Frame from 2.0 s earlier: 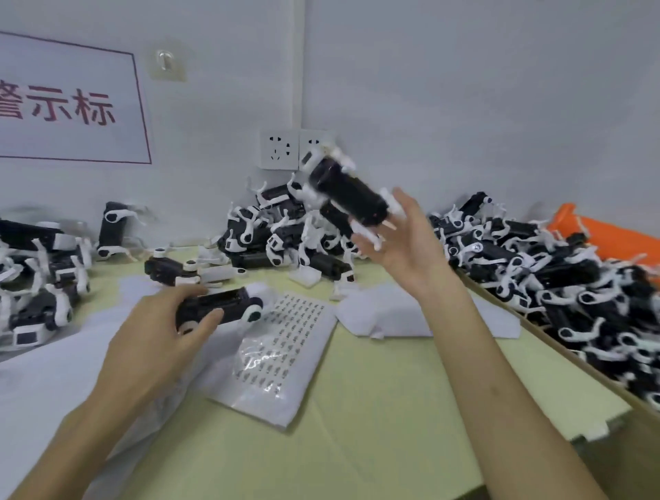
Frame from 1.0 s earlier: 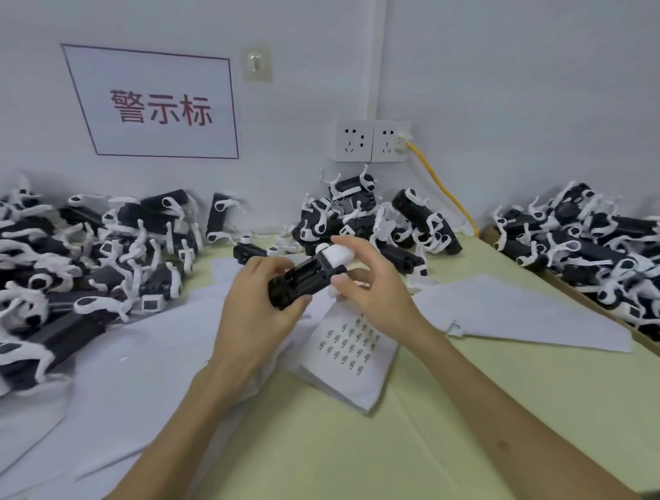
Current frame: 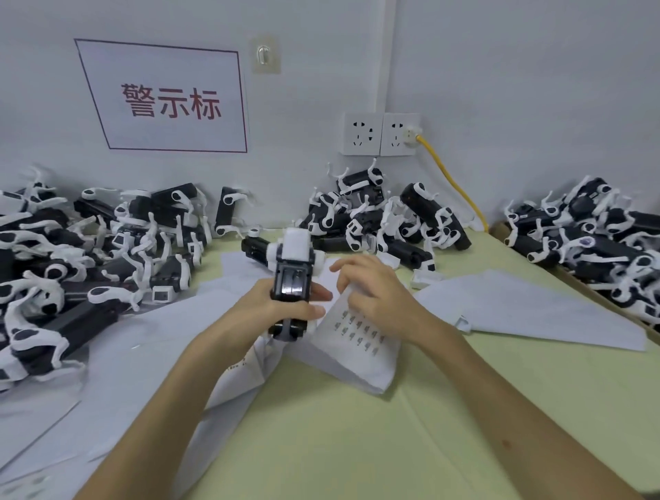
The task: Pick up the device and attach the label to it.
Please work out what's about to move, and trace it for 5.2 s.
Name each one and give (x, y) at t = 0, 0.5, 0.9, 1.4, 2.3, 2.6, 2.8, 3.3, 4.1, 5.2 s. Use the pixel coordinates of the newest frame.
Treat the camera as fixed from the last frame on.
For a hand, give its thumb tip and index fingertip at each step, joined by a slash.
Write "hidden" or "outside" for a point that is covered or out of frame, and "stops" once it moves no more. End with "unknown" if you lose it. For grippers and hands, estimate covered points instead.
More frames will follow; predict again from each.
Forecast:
black and white robot dog toy: (293, 282) (300, 289) (303, 292) (298, 284) (266, 265) (276, 270) (284, 274) (283, 272) (322, 234) (308, 271)
white sheet of small labels: (359, 332) (357, 310) (359, 318) (354, 304) (352, 314) stops
left hand: (322, 312)/(330, 292) (324, 329)/(343, 296) (327, 332)/(340, 303) (328, 320)/(339, 286) (305, 286)/(306, 269) (313, 294)/(316, 276) (321, 303)/(324, 281) (320, 291)/(319, 279) (306, 274)/(325, 265) (326, 271)/(322, 265)
right hand: (352, 301)/(343, 297) (342, 280)/(342, 266) (341, 287)/(338, 283) (346, 278)/(345, 276) (345, 269)/(330, 242) (342, 260)/(338, 252) (340, 266)/(341, 258) (339, 270)/(344, 269) (349, 242)/(382, 212) (334, 260)/(332, 260)

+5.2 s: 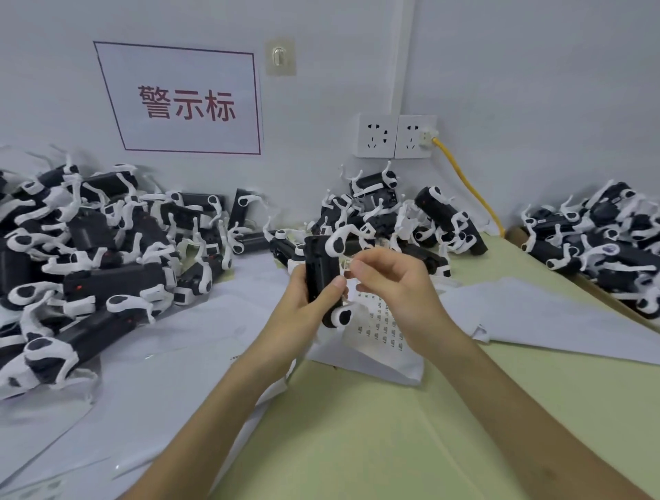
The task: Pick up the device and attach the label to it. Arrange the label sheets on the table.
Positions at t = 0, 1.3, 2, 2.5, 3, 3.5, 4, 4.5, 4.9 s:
black and white robot dog toy: (324, 276) (328, 279) (337, 283) (335, 287) (314, 280) (334, 311) (361, 289) hidden hidden
left hand: (343, 277)/(337, 271) (352, 284)/(335, 272) (358, 292)/(351, 277) (357, 297)/(352, 283) (327, 261)/(329, 280) (355, 290)/(359, 310) (294, 258)/(321, 277) (305, 270)/(328, 286) (322, 292)/(326, 288)
right hand: (351, 266)/(348, 266) (347, 270)/(346, 274) (345, 270)/(353, 278) (342, 287)/(358, 291) (388, 263)/(392, 258) (366, 271)/(345, 259) (397, 257)/(387, 264) (480, 229)/(467, 227) (373, 281)/(370, 266)

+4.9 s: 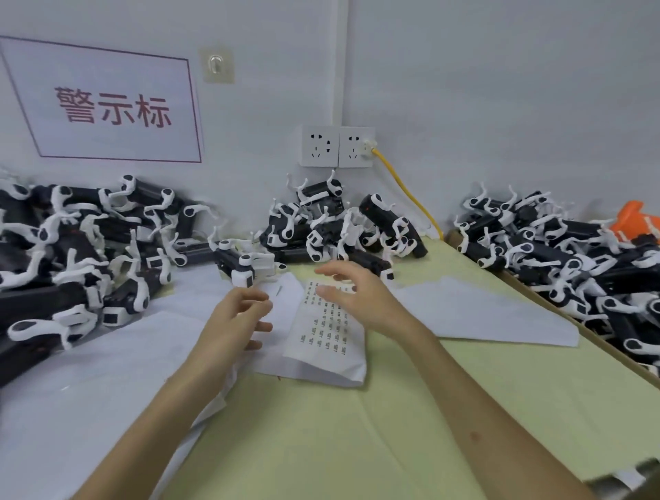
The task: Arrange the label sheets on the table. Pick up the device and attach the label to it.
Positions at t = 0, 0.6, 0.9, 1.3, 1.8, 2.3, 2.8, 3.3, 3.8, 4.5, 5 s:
black and white robot dog toy: (234, 265) (234, 265) (234, 265) (234, 265) (234, 265) (234, 265) (234, 265) (234, 265) (234, 265) (237, 267) (266, 262)
white sheet of small labels: (328, 330) (320, 341) (314, 341) (308, 340) (300, 345) (303, 338) stops
left hand: (264, 302)/(268, 298) (293, 346)/(282, 320) (288, 345)/(288, 309) (281, 331)/(284, 298) (282, 318)/(289, 306) (271, 307)/(280, 299) (265, 285)/(279, 273) (275, 288)/(286, 288) (281, 297)/(292, 298) (227, 285)/(255, 275) (224, 244)/(249, 256)
right hand: (315, 287)/(313, 273) (305, 334)/(290, 295) (313, 329)/(297, 321) (293, 330)/(291, 319) (293, 332)/(292, 326) (314, 307)/(285, 284) (306, 302)/(283, 267) (302, 278)/(294, 274) (293, 297)/(296, 296) (311, 276)/(305, 271) (295, 291)/(327, 222)

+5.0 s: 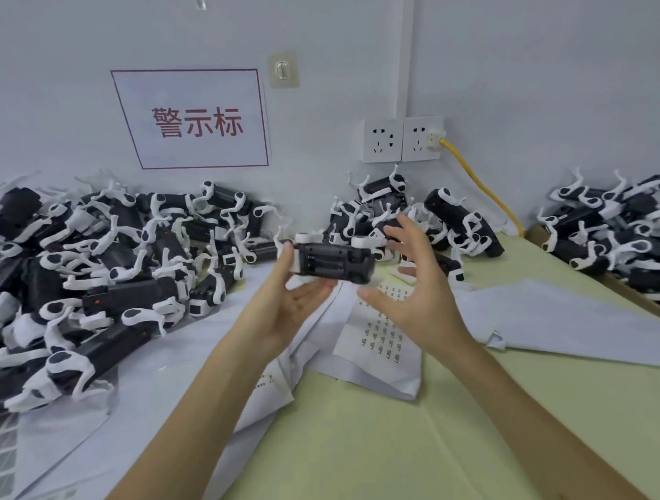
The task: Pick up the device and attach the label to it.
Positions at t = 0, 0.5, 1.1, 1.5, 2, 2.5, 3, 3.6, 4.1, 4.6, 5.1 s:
black and white robot dog toy: (330, 261) (352, 265) (342, 284) (339, 285) (344, 292) (345, 294) (343, 295) (341, 299) (347, 303) (345, 294) (354, 305)
left hand: (291, 244)/(313, 255) (300, 256)/(312, 297) (358, 285)/(359, 285) (353, 281)/(349, 281) (360, 297)/(347, 288) (369, 304)/(347, 289) (369, 305)/(346, 291) (371, 310)/(346, 295) (374, 314)/(346, 293) (367, 298)/(348, 285) (373, 314)/(366, 300)
right hand: (359, 291)/(393, 221) (382, 262)/(407, 210) (374, 262)/(390, 229) (366, 277)/(367, 278) (360, 283)/(357, 285) (359, 284)/(357, 287) (359, 286)/(357, 289) (362, 289)/(361, 294) (364, 295)/(366, 301) (367, 275)/(358, 282) (362, 288)/(376, 305)

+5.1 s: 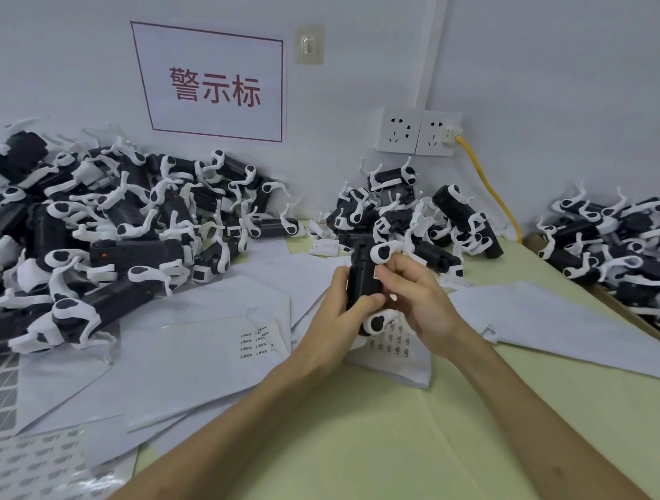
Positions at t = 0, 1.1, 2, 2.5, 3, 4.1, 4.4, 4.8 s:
black and white robot dog toy: (365, 283) (360, 271) (371, 290) outside hidden hidden hidden hidden
black and white robot dog toy: (213, 258) (213, 258) (213, 258) (213, 258) (213, 258) (227, 254) (228, 243) (318, 238)
left hand: (380, 294)/(372, 282) (371, 284)/(372, 265) (312, 245)/(361, 283) (331, 255)/(361, 279) (337, 268)/(353, 276) (238, 232)/(233, 232) (258, 242)/(252, 243) (284, 205)/(287, 212)
right hand: (371, 270)/(383, 287) (374, 256)/(376, 279) (398, 281)/(393, 277) (582, 125)/(574, 145) (472, 267)/(462, 257) (421, 270)/(412, 271) (418, 271)/(410, 271) (386, 279)/(383, 247)

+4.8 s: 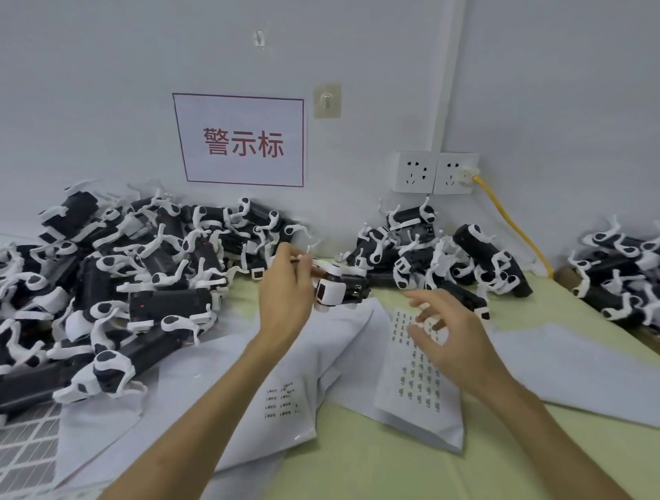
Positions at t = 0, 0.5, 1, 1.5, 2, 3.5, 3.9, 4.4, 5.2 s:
black and white robot dog toy: (338, 286) (373, 325) (381, 325) (337, 296) (329, 311) stops
white sheet of small labels: (419, 371) (419, 371) (419, 371) (419, 371) (418, 373) (407, 366) (402, 365) (401, 365) (420, 380)
left hand: (304, 256)/(307, 261) (338, 321)/(350, 312) (373, 318)/(368, 301) (336, 296)/(332, 306) (350, 320)/(319, 313) (406, 364)/(404, 352) (387, 331)/(398, 342) (381, 338)/(393, 347) (382, 323)/(390, 324)
right hand: (407, 327)/(403, 296) (379, 345)/(379, 309) (388, 330)/(379, 305) (424, 292)/(413, 281) (406, 344)/(432, 309) (403, 353)/(395, 340) (398, 354)/(395, 341) (401, 346)/(395, 349) (411, 335)/(390, 312)

